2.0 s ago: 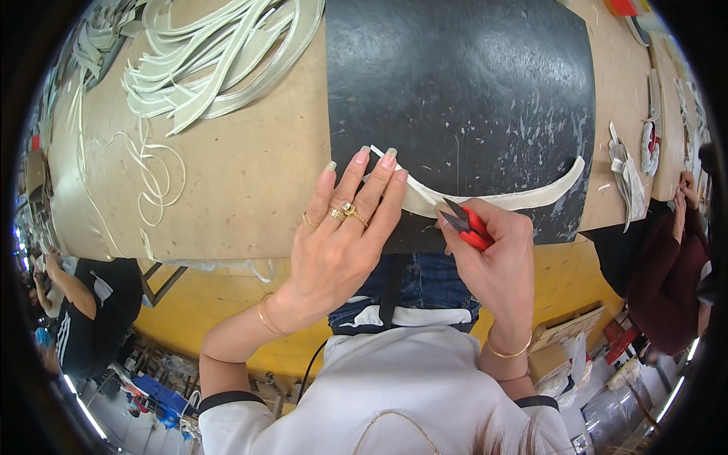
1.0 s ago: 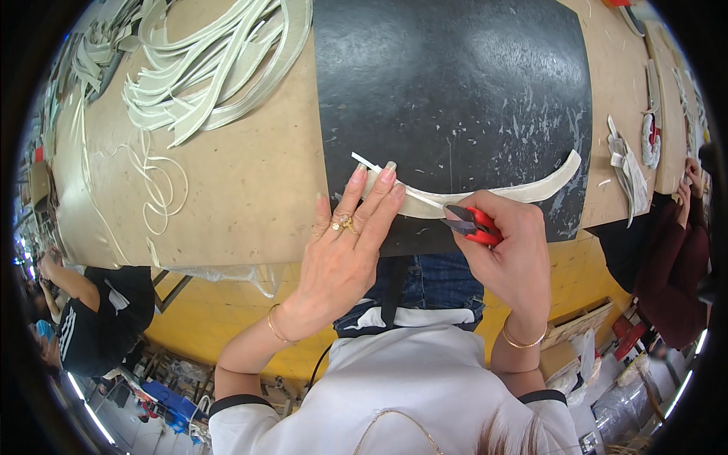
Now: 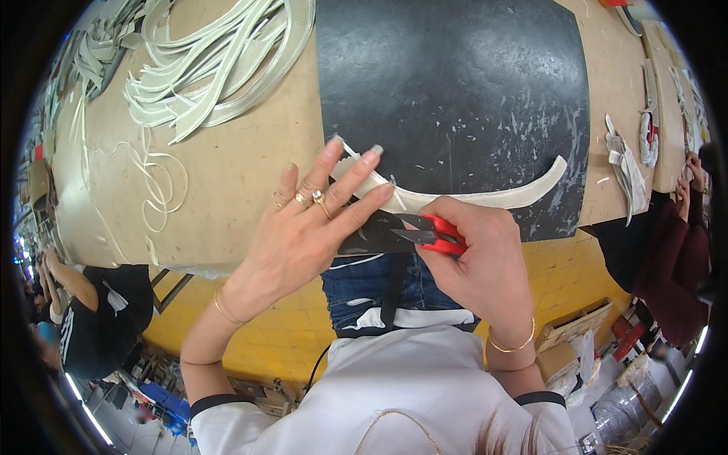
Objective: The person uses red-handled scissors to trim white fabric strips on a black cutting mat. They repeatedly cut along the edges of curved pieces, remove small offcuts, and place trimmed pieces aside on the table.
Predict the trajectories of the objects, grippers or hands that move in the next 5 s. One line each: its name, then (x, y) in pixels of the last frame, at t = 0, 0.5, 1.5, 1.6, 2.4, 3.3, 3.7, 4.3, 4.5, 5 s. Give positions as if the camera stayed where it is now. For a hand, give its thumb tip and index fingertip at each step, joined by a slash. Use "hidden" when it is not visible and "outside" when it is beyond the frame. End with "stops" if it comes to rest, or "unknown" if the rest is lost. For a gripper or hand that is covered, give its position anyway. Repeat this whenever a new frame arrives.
red-handled thread snips: (435, 234) (479, 219) (495, 217) (500, 216) (447, 219) (521, 217) (475, 220) (488, 219) (484, 221) (505, 233)
curved off-white fabric piece: (449, 201) (442, 206) (435, 206) (435, 206) (423, 193) (434, 199) (414, 200) (411, 198) stops
long thin white tape: (403, 206) (431, 199) (447, 201) (449, 202) (414, 188) (475, 200) (431, 199) (451, 203) (442, 199) (451, 210)
left hand: (332, 218)/(381, 185) (342, 232)/(391, 194) (377, 242)/(389, 197) (377, 242)/(389, 198) (384, 236)/(391, 184) (425, 247)/(425, 194) (402, 250)/(395, 190) (427, 259)/(428, 203) (413, 260)/(419, 205) (413, 264)/(412, 199)
right hand: (426, 238)/(431, 223) (458, 216)/(467, 210) (476, 221)/(481, 207) (478, 222)/(483, 207) (437, 223)/(441, 206) (491, 215)/(501, 213) (454, 216)/(466, 212) (472, 215)/(480, 212) (470, 218)/(479, 216) (474, 224)/(490, 233)

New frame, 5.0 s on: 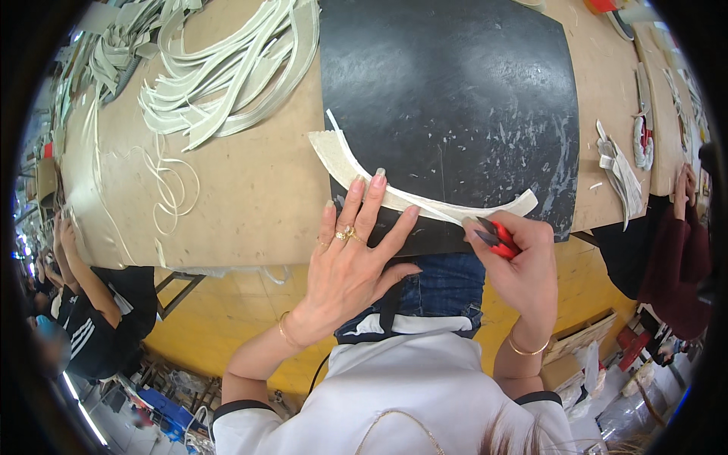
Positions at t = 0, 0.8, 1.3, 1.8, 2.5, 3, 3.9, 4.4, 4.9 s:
red-handled thread snips: (497, 238) (514, 233) (499, 241) (502, 242) (490, 230) (490, 247) (495, 249) (493, 247) (485, 235)
curved off-white fabric piece: (407, 202) (403, 203) (399, 198) (404, 203) (377, 202) (399, 172) (372, 210) (377, 196) (390, 137)
long thin white tape: (446, 217) (467, 215) (458, 217) (464, 221) (448, 215) (460, 222) (457, 233) (453, 233) (450, 210)
left hand: (411, 270)/(409, 207) (427, 262)/(414, 203) (411, 274)/(410, 199) (440, 290)/(445, 216) (429, 280)/(417, 205) (423, 283)/(449, 217) (450, 275)/(432, 227) (362, 185)/(362, 156) (423, 231)/(428, 185)
right hand: (467, 229)/(482, 238) (490, 230)/(498, 233) (475, 230)/(488, 236) (485, 248)/(487, 231) (475, 230)/(481, 222) (479, 253)/(483, 239) (492, 252)/(490, 235) (494, 254)/(494, 237) (469, 239)/(476, 229)

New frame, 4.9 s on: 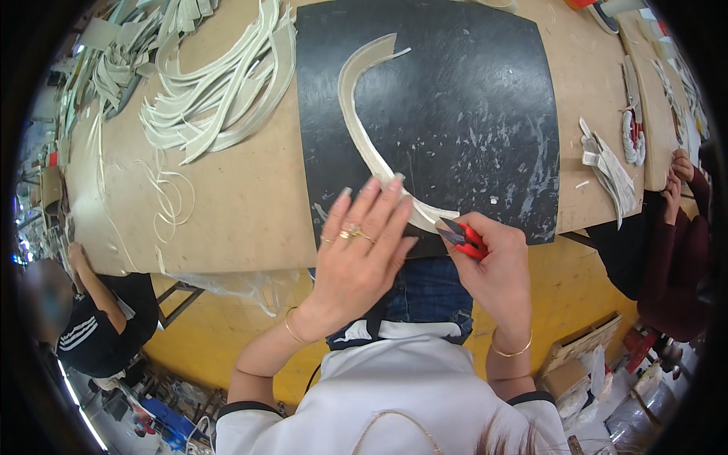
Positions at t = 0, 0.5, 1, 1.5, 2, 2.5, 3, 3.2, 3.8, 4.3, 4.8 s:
red-handled thread snips: (464, 239) (478, 241) (486, 240) (484, 235) (481, 227) (511, 235) (599, 232) (589, 228) (476, 232) (522, 267) (517, 240)
curved off-white fabric piece: (366, 148) (367, 148) (368, 153) (367, 152) (364, 155) (362, 151) (363, 152) (364, 153) (361, 150) (360, 147) (374, 167)
long thin white tape: (427, 215) (435, 216) (443, 217) (445, 215) (444, 212) (471, 221) (521, 225) (521, 226) (525, 228) (515, 220) (504, 211)
left hand: (401, 237)/(401, 191) (407, 249)/(407, 194) (414, 263)/(414, 207) (425, 271)/(424, 212) (434, 278)/(430, 215) (446, 280)/(448, 219) (448, 277)/(448, 213) (447, 274)/(446, 212) (448, 269)/(442, 212) (447, 269)/(447, 211) (373, 213)/(371, 145)
right hand: (449, 243)/(455, 233) (459, 246)/(465, 230) (468, 245)/(474, 234) (468, 239)/(476, 230) (466, 222)/(486, 231) (495, 233)/(519, 246) (580, 226)/(583, 233) (577, 219)/(592, 208) (469, 246)/(487, 220) (500, 251)/(532, 225) (514, 236)/(518, 226)

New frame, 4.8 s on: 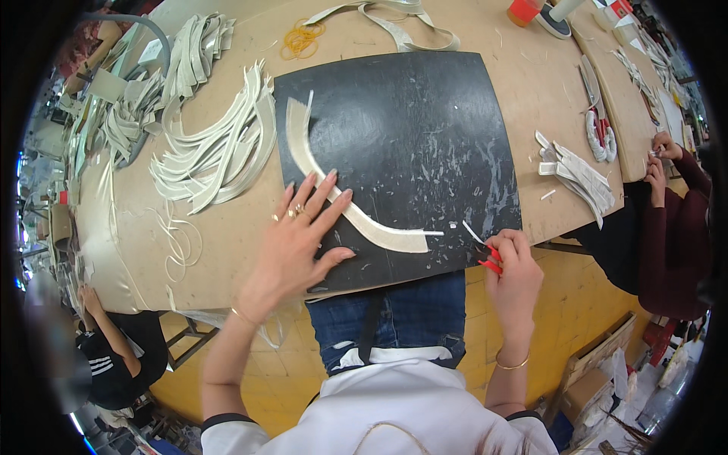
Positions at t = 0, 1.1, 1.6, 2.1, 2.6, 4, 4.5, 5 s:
red-handled thread snips: (490, 258) (464, 309) (456, 297) (430, 301) (404, 269) (408, 267) (420, 271) (396, 262)
curved off-white fabric piece: (345, 209) (440, 241) (437, 248) (430, 249) (437, 244) (439, 246) (439, 246) (432, 242)
long thin white tape: (474, 234) (418, 285) (413, 271) (390, 288) (369, 248) (378, 252) (389, 259) (370, 252)
left hand: (352, 249)/(345, 191) (402, 314)/(406, 274) (390, 276)/(385, 241) (366, 283)/(371, 273) (348, 237)/(344, 230) (345, 273)/(360, 245) (344, 276)/(371, 254) (343, 286)/(364, 256)
right hand: (488, 256)/(489, 246) (421, 309)/(425, 295) (414, 295)/(415, 280) (390, 306)/(389, 291) (391, 271)/(398, 264) (390, 264)/(404, 265) (407, 277)/(413, 268) (389, 267)/(397, 261)

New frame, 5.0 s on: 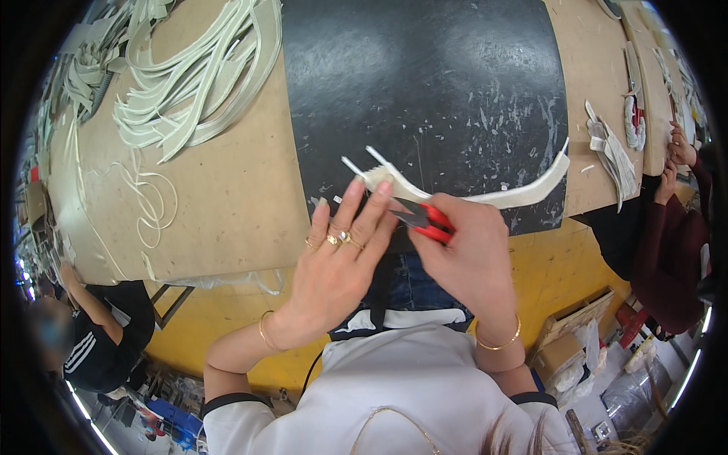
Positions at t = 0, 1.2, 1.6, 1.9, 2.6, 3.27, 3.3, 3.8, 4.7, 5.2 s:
red-handled thread snips: (427, 221) (437, 231) (443, 238) (460, 221) (397, 259) (428, 240) (421, 232) (399, 239) (447, 215) (436, 203)
curved off-white fabric piece: (472, 201) (454, 196) (445, 201) (447, 196) (431, 200) (421, 204) (421, 200) stops
long thin white tape: (395, 206) (400, 209) (403, 214) (412, 211) (392, 225) (387, 226) (384, 219) (384, 217) (400, 214) (400, 210)
left hand: (358, 245)/(386, 209) (341, 240)/(385, 205) (356, 248)/(382, 207) (348, 247)/(389, 211) (341, 258)/(373, 217) (335, 259)/(364, 222) (335, 257)/(364, 220) (347, 252)/(368, 217) (345, 249)/(370, 219) (346, 247)/(378, 215)
right hand: (418, 227)/(427, 219) (428, 237)/(436, 223) (430, 237)/(432, 220) (442, 230)/(445, 214) (399, 255)/(403, 243) (406, 250)/(418, 233) (402, 246)/(415, 229) (397, 236)/(401, 222) (427, 223)/(437, 214) (429, 215)/(447, 210)

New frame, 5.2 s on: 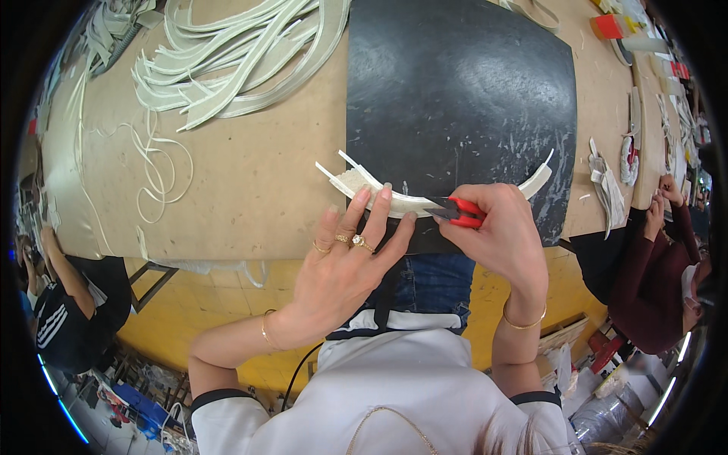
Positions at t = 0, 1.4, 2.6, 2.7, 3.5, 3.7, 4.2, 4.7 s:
red-handled thread snips: (457, 212) (450, 223) (390, 174) (389, 172) (399, 191) (436, 196) hidden hidden
curved off-white fabric piece: (438, 206) (413, 211) (446, 158) (446, 157) (418, 189) (421, 191) (378, 147) (371, 142)
long thin white tape: (423, 215) (406, 219) hidden hidden hidden hidden hidden hidden
left hand: (364, 245)/(401, 217) (357, 256)/(383, 221) (320, 213)/(348, 179) (318, 212)/(346, 178) (350, 228)/(359, 196) (394, 232)/(381, 196) (412, 192)/(394, 165) (426, 192)/(401, 166)
right hand: (449, 222)/(466, 220) (440, 232)/(443, 220) (391, 196)/(403, 183) (391, 195)/(403, 183) (400, 205)/(411, 195) (421, 204)/(429, 192) (429, 140)/(438, 139) (441, 128)/(447, 123)

